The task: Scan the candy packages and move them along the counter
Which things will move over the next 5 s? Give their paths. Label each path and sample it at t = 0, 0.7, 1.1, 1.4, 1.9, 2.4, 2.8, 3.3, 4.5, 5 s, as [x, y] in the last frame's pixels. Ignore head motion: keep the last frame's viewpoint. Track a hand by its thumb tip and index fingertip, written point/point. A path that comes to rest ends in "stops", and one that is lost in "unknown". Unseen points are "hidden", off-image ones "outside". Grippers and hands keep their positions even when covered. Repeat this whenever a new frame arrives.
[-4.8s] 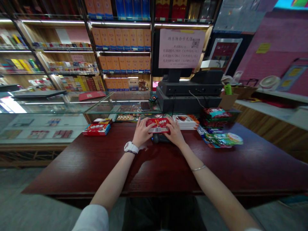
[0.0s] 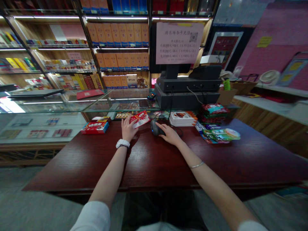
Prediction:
red candy box with blue ends: [140, 119] [140, 119] [152, 120] [156, 122] [154, 123] [148, 124] [138, 124] [127, 130] [99, 125] [97, 124]
left hand: [137, 127]/[137, 120] [137, 127]/[138, 120] [148, 127]/[149, 121] [152, 130]/[154, 123] [150, 129]/[150, 116] [147, 131]/[147, 117] [130, 133]/[132, 118] [118, 139]/[120, 130] [87, 135]/[89, 124] [86, 132]/[88, 126]
right hand: [160, 135]/[155, 122] [159, 136]/[156, 124] [162, 128]/[159, 118] [163, 128]/[162, 117] [157, 131]/[162, 114] [147, 133]/[146, 115] [139, 132]/[136, 115] [124, 137]/[117, 123] [106, 131]/[105, 122] [99, 132]/[99, 125]

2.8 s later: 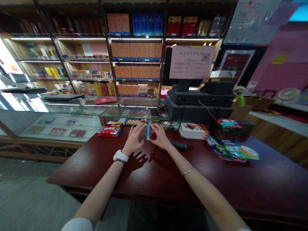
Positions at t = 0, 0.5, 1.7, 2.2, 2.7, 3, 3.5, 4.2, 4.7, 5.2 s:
red candy box with blue ends: [150, 132] [139, 136] [114, 129] [111, 128] [109, 131] [108, 130] [108, 130] stops
left hand: [142, 140]/[145, 125] [130, 144]/[133, 136] [103, 138]/[106, 128] [102, 134]/[104, 129] [99, 136]/[101, 131] [99, 136]/[104, 135] [103, 137]/[107, 134] [103, 139]/[107, 133] [110, 139]/[111, 130] [133, 139]/[133, 129]
right hand: [150, 139]/[149, 123] [135, 143]/[131, 129] [119, 135]/[119, 127] [112, 136]/[113, 129] [114, 140]/[113, 132] [112, 141]/[111, 134] [113, 141]/[110, 136] [113, 142]/[111, 135] [121, 143]/[120, 131] [146, 139]/[144, 128]

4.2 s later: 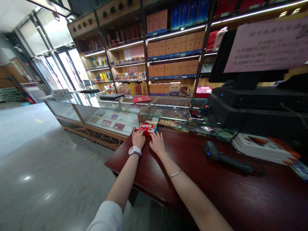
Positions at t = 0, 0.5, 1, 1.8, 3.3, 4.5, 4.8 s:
white and orange Dove chocolate box: [264, 144] [264, 144] [264, 144] [264, 144] [270, 143] [219, 135] [217, 136]
left hand: [143, 136]/[145, 131] [150, 137]/[151, 129] [175, 143]/[176, 132] [249, 160]/[254, 149] [251, 149]/[254, 143] [208, 147]/[205, 131] [205, 146]/[204, 131]
right hand: [152, 141]/[150, 134] [161, 144]/[159, 131] [191, 146]/[189, 132] [271, 161]/[270, 146] [296, 161]/[294, 155] [240, 148]/[239, 145] [242, 149]/[238, 144]

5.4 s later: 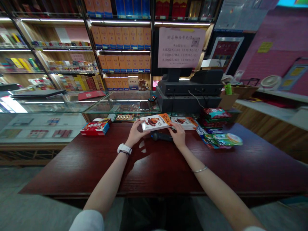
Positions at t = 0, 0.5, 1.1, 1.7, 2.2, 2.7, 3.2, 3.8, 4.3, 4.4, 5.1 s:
black handheld barcode scanner: [160, 136] [160, 136] [160, 136] [160, 136] [160, 136] [160, 136] [156, 135] [156, 135] [157, 130] [159, 128] [157, 130]
white and orange Dove chocolate box: [156, 122] [157, 124] [158, 125] [158, 123] [156, 125] [155, 125] [142, 122] [142, 122] [142, 123] [142, 123] [141, 120]
left hand: [149, 131]/[145, 121] [147, 129]/[147, 123] [148, 128]/[151, 126] [150, 130]/[152, 127] [149, 129]/[151, 126] [147, 128]/[149, 125] [135, 124]/[137, 122] stops
right hand: [170, 127]/[169, 123] [172, 126]/[169, 123] [169, 128]/[166, 122] [162, 131]/[157, 128] [167, 130]/[163, 126] [164, 130]/[162, 122] [157, 142]/[155, 130] [161, 141]/[157, 132] [161, 136]/[159, 126] [162, 134]/[162, 123] [161, 137]/[158, 125]

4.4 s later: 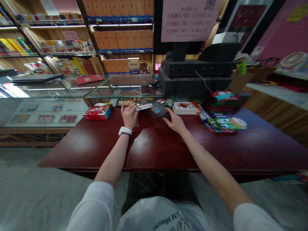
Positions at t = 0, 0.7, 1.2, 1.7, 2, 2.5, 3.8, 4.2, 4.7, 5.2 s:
black handheld barcode scanner: [161, 111] [158, 113] [157, 114] [157, 115] [158, 118] [161, 118] stops
white and orange Dove chocolate box: [143, 107] [143, 104] [144, 105] [144, 105] [146, 105] [151, 107] [161, 111] [160, 110] [151, 107] [128, 115]
left hand: [138, 109]/[139, 106] [136, 109]/[138, 105] [137, 110]/[139, 107] [137, 110]/[140, 106] [138, 109]/[140, 105] [142, 110]/[145, 106] [149, 113]/[154, 111] [145, 111]/[148, 107] [139, 115]/[138, 105] [122, 121]/[118, 114]
right hand: [163, 118]/[164, 107] [163, 120]/[160, 108] [162, 120]/[159, 108] [160, 121]/[157, 110] [161, 124]/[157, 112] [161, 123]/[160, 111] [172, 114]/[169, 108] [174, 114]/[170, 106] [162, 115]/[161, 108] [137, 128]/[133, 117]

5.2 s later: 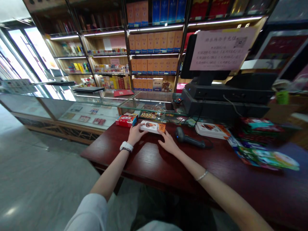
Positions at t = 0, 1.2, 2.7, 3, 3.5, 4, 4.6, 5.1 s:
white and orange Dove chocolate box: [153, 127] [147, 125] [146, 121] stops
left hand: [147, 132]/[143, 125] [147, 133]/[143, 127] [142, 125]/[139, 120] [134, 127]/[122, 122] [131, 127]/[122, 121] [133, 127]/[123, 120] [155, 136]/[156, 124] [184, 140]/[186, 132]
right hand: [159, 141]/[157, 130] [148, 138]/[154, 130] [147, 131]/[152, 124] [148, 131]/[151, 124] [148, 132]/[151, 126] [148, 132]/[152, 124] [160, 130]/[158, 120] [192, 134]/[193, 125]

